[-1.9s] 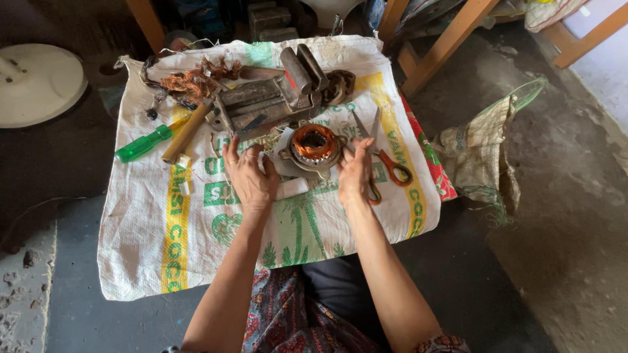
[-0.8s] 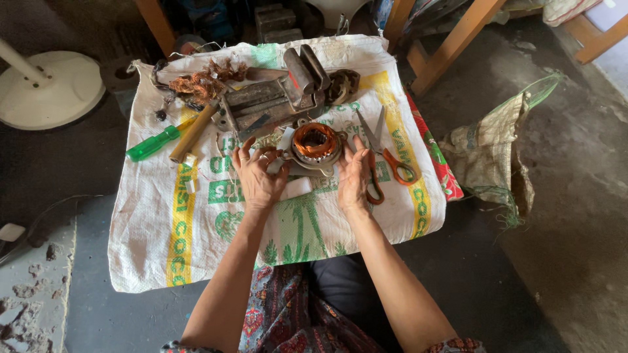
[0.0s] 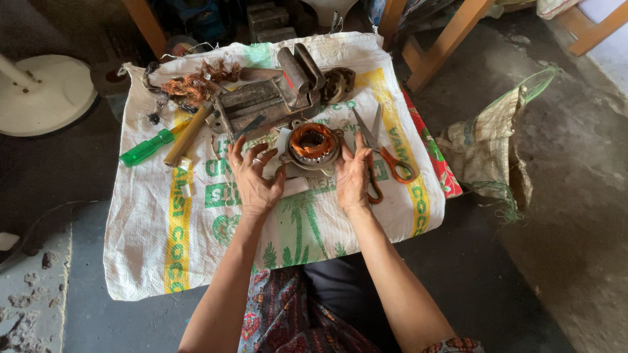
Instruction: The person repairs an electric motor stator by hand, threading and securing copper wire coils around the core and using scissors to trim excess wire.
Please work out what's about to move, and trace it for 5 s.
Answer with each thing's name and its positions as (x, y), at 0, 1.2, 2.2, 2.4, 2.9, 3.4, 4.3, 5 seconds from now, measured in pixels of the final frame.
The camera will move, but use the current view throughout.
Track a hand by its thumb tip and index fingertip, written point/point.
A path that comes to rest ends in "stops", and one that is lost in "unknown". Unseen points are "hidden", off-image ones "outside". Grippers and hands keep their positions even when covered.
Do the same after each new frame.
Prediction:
left hand: (279, 169)/(275, 152) (345, 177)/(336, 157) (322, 182)/(317, 178) (316, 182)/(316, 180) (312, 193)/(311, 190) (312, 197)/(310, 194) (311, 196)/(314, 193) (319, 194)/(326, 192)
right hand: (371, 153)/(359, 131) (376, 156)/(357, 134) (369, 152)/(356, 133) (348, 152)/(362, 139) (314, 166)/(311, 168) (309, 169)/(308, 166) (311, 161)/(313, 163) (328, 151)/(327, 156)

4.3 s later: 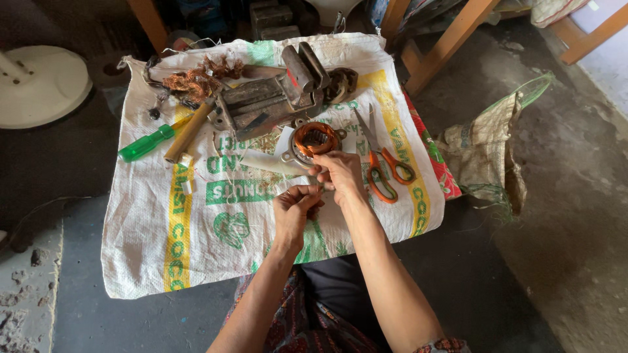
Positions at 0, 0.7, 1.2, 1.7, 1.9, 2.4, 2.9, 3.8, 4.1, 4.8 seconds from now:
left hand: (315, 192)/(318, 190) (324, 190)/(329, 189) (313, 189)/(327, 189) (315, 192)/(326, 191) (315, 192)/(326, 191) (315, 193)/(325, 191) (316, 192)/(324, 186) (313, 179)/(335, 179) (312, 178)/(333, 179) (312, 172)/(338, 179)
right hand: (315, 159)/(317, 161) (333, 148)/(331, 154) (321, 156)/(321, 141) (329, 151)/(322, 146) (325, 160)/(320, 143) (313, 162)/(310, 145) (349, 162)/(361, 130) (347, 159)/(349, 134) stops

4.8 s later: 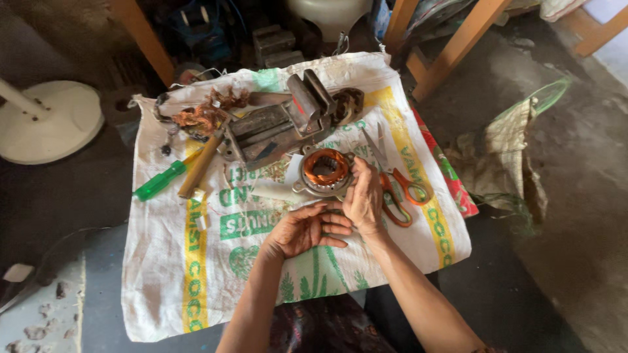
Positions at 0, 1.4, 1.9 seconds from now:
orange-handled scissors: (387, 173) (366, 183) (357, 188)
left hand: (319, 203)/(346, 207) (365, 223)/(354, 197) (352, 223)/(353, 212)
right hand: (355, 185)/(357, 157) (366, 182)/(378, 162) (364, 168)/(362, 175)

